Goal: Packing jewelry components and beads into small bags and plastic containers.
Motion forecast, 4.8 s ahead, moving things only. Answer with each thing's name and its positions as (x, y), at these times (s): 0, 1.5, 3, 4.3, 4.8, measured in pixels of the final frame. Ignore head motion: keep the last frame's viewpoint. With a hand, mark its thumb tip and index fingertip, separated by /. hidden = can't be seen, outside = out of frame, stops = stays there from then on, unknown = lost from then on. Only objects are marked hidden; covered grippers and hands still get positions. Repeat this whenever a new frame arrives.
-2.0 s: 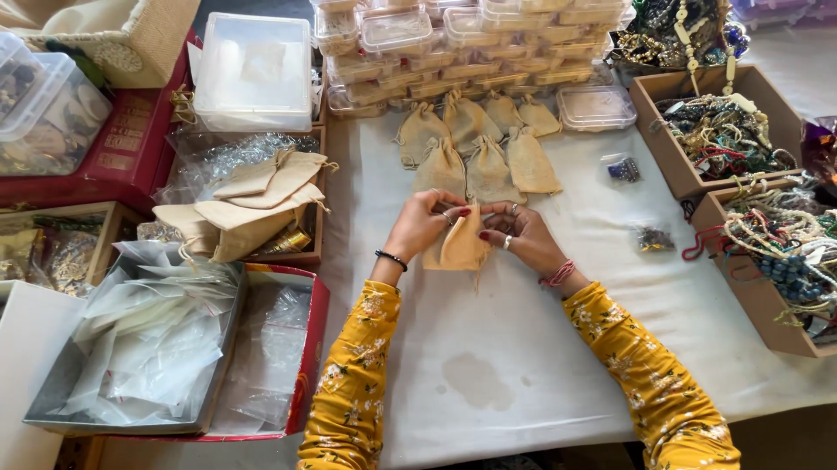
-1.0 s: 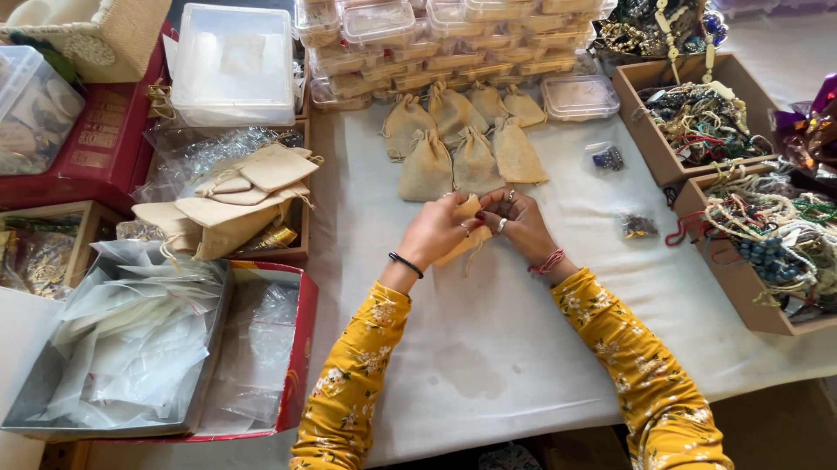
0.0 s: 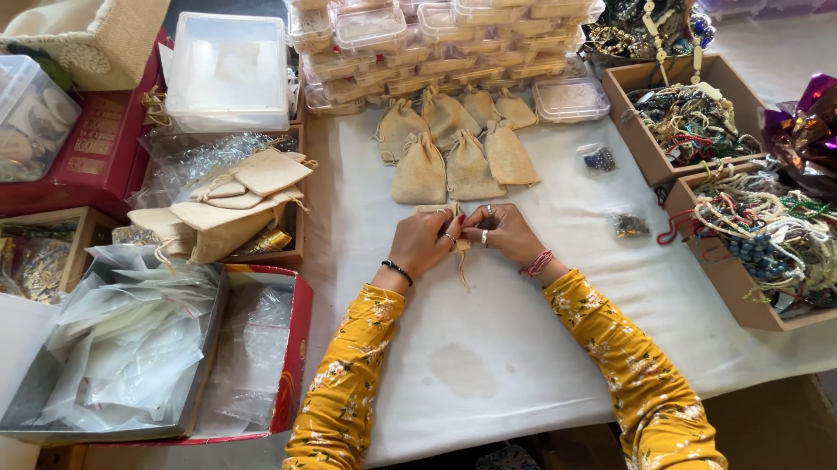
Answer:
small tan drawstring pouch: (451, 228) (456, 225) (450, 235) (433, 238) (436, 245)
left hand: (462, 220)/(450, 232) (467, 244)/(455, 205) (462, 254)/(452, 200) (423, 207)/(420, 198) (431, 211)/(432, 211)
right hand: (465, 232)/(464, 230) (467, 228)/(458, 227) (469, 220)/(464, 207) (437, 248)/(435, 236) (456, 233)/(450, 215)

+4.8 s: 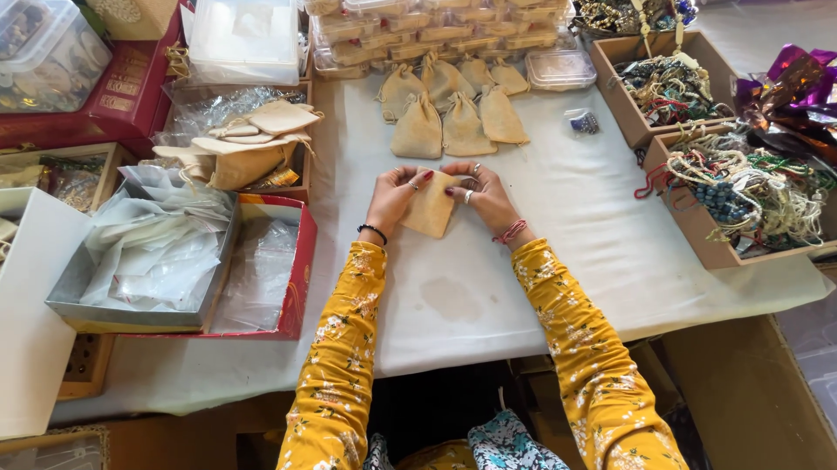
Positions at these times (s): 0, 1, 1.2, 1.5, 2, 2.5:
small tan drawstring pouch: (432, 204) (439, 185) (436, 183) (443, 189) (450, 181) (452, 190)
left hand: (428, 172)/(429, 175) (397, 160)/(399, 162) (392, 159)/(395, 161) (405, 163)/(411, 163) (422, 169)/(423, 166) (446, 184)/(446, 175)
right hand: (449, 191)/(445, 175) (489, 165)/(494, 150) (482, 168)/(489, 155) (458, 178)/(457, 163) (465, 170)/(459, 161) (462, 175)/(458, 168)

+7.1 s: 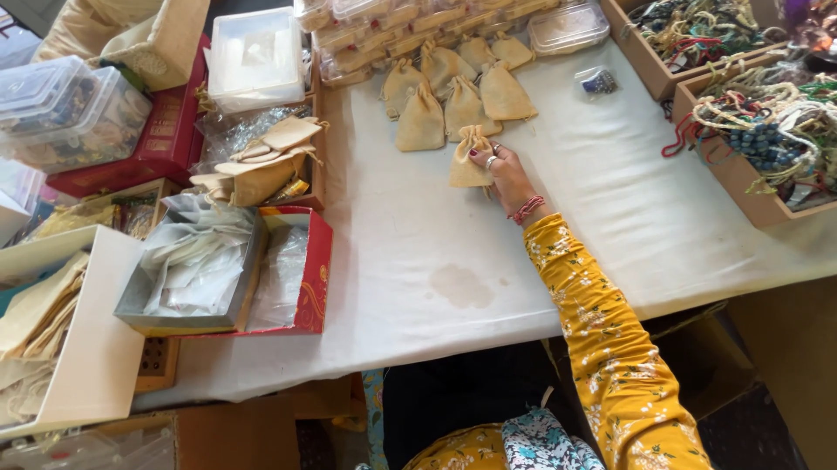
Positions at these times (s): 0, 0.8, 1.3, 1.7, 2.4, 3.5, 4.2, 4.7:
small tan drawstring pouch: (469, 159) (461, 167) (469, 166) (499, 153) (453, 158) (447, 163) (430, 186) (438, 187)
clear hinged plastic container: hidden (287, 161) (251, 136) (444, 197) (457, 208) (458, 195) (437, 172) (442, 173)
clear plastic container with red sticker: hidden (237, 159) (325, 184) (298, 184) stops
left hand: (185, 211)/(97, 104) (310, 194)/(271, 160) (255, 129)/(247, 108) (396, 180)/(395, 157) (420, 185)/(415, 173) (433, 198)/(425, 155) (418, 190)/(421, 168) (437, 188)/(420, 172)
right hand: (474, 153)/(466, 145) (467, 157)/(459, 151) (474, 156)/(467, 151) (513, 142)/(509, 133) (477, 150)/(472, 127) (477, 150)/(475, 126) (451, 177)/(463, 160) (459, 185)/(474, 164)

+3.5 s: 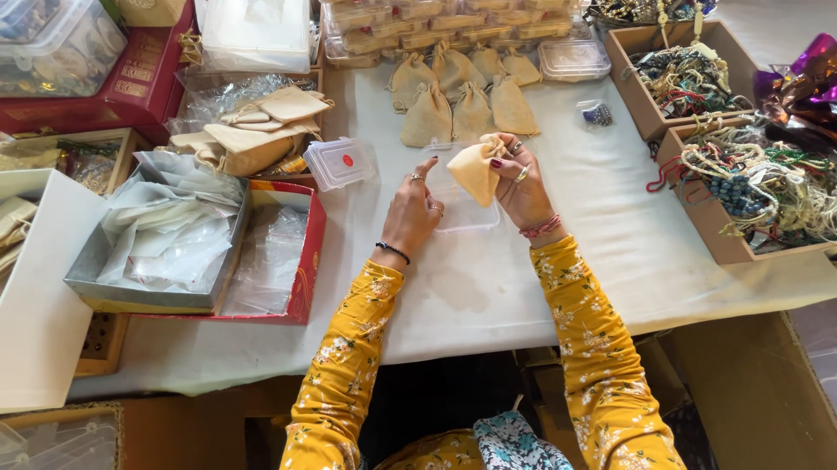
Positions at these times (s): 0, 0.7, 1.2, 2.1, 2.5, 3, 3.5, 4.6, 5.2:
small tan drawstring pouch: (476, 168) (443, 189) (448, 191) (456, 190) (456, 189) (461, 201) (461, 201) (455, 209) (457, 207)
clear hinged plastic container: (460, 202) (440, 176) (444, 178) (448, 176) (451, 175) (456, 176) (459, 188) (454, 206) (457, 204)
left hand: (433, 202)/(433, 157) (417, 192)/(423, 170) (438, 192)/(422, 173) (447, 201)/(430, 188) (448, 200)/(403, 147) (429, 172)/(416, 150) (471, 223)/(421, 152) (451, 217)/(449, 179) (443, 235)/(458, 188)
right hand: (495, 160)/(494, 137) (457, 183)/(471, 168) (458, 192)/(476, 174) (462, 197)/(475, 157) (462, 196)/(480, 147) (506, 144)/(485, 147) (497, 159)/(486, 149) (480, 230)/(453, 206) (473, 230)/(461, 196)

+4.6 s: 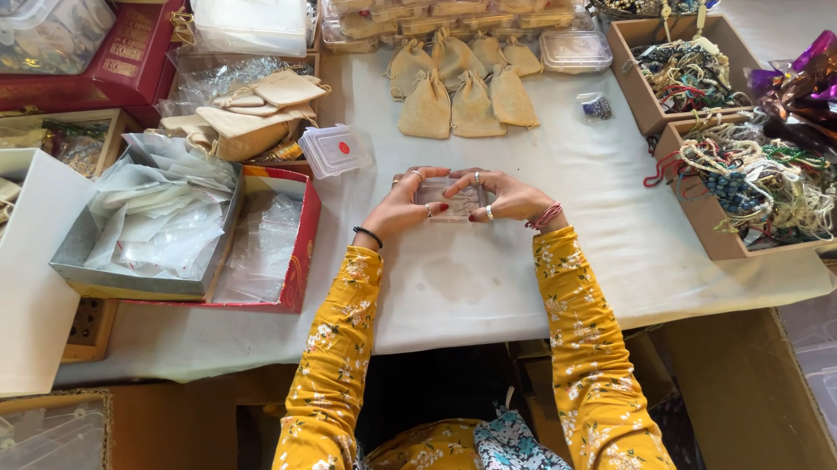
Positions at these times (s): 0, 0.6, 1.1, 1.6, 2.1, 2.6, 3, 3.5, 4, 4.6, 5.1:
small tan drawstring pouch: (450, 201) (452, 199) (448, 197) (449, 194) (444, 177) (453, 168) (480, 32) hidden hidden hidden hidden
clear hinged plastic container: (449, 198) (452, 197) (448, 194) (448, 192) (444, 173) (453, 165) (483, 29) outside outside hidden hidden
clear plastic container with red sticker: (336, 150) (336, 150) (336, 150) (336, 150) (336, 150) (336, 150) (336, 150) (336, 150) (336, 150) (336, 150) (357, 159)
left hand: (445, 209)/(444, 170) (437, 227)/(454, 180) (435, 223)/(448, 177) (439, 219)/(447, 176) (445, 192)/(434, 160) (449, 185)/(410, 143) (466, 199)/(434, 146) (472, 209)/(456, 181) (471, 211)/(459, 181) (470, 220)/(456, 189) (461, 217)/(457, 202)
right hand: (474, 223)/(448, 198) (468, 223)/(456, 189) (462, 221)/(455, 183) (459, 213)/(455, 177) (461, 185)/(459, 166) (467, 184)/(464, 157) (490, 56)/(498, 29) outside outside (388, 144)/(361, 97) (382, 184)/(364, 124)

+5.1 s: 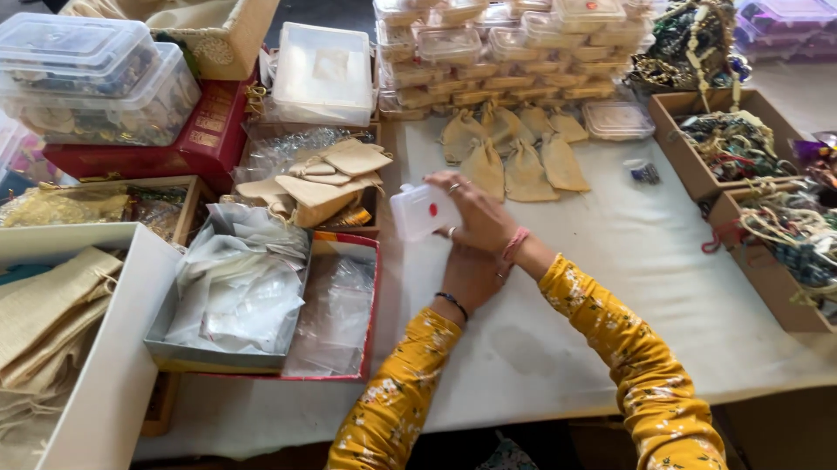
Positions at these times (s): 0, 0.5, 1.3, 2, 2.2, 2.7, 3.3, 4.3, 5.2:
clear plastic container with red sticker: (424, 210) (493, 251) (494, 235) (521, 237) (520, 235) (516, 238) (515, 239) (515, 232) (515, 232)
larger filled beige drawstring pouch: (562, 164) (562, 164) (562, 164) (562, 164) (562, 164) (562, 164) (584, 189) (531, 210) (506, 229)
left hand: (507, 262)/(502, 247) (467, 215)/(465, 197) (475, 234)/(455, 212) (503, 277)/(497, 209) (504, 273)/(497, 213) (503, 271)/(481, 213) (499, 271)/(478, 213) (498, 260)/(481, 217) (478, 229)/(470, 217)
right hand: (438, 231)/(427, 177) (479, 261)/(487, 219) (508, 234)/(497, 212) (541, 199)/(518, 215) (541, 201)/(521, 214) (542, 209)/(553, 184) (583, 193)/(624, 187) (546, 224)/(547, 187) (521, 225)/(512, 204)

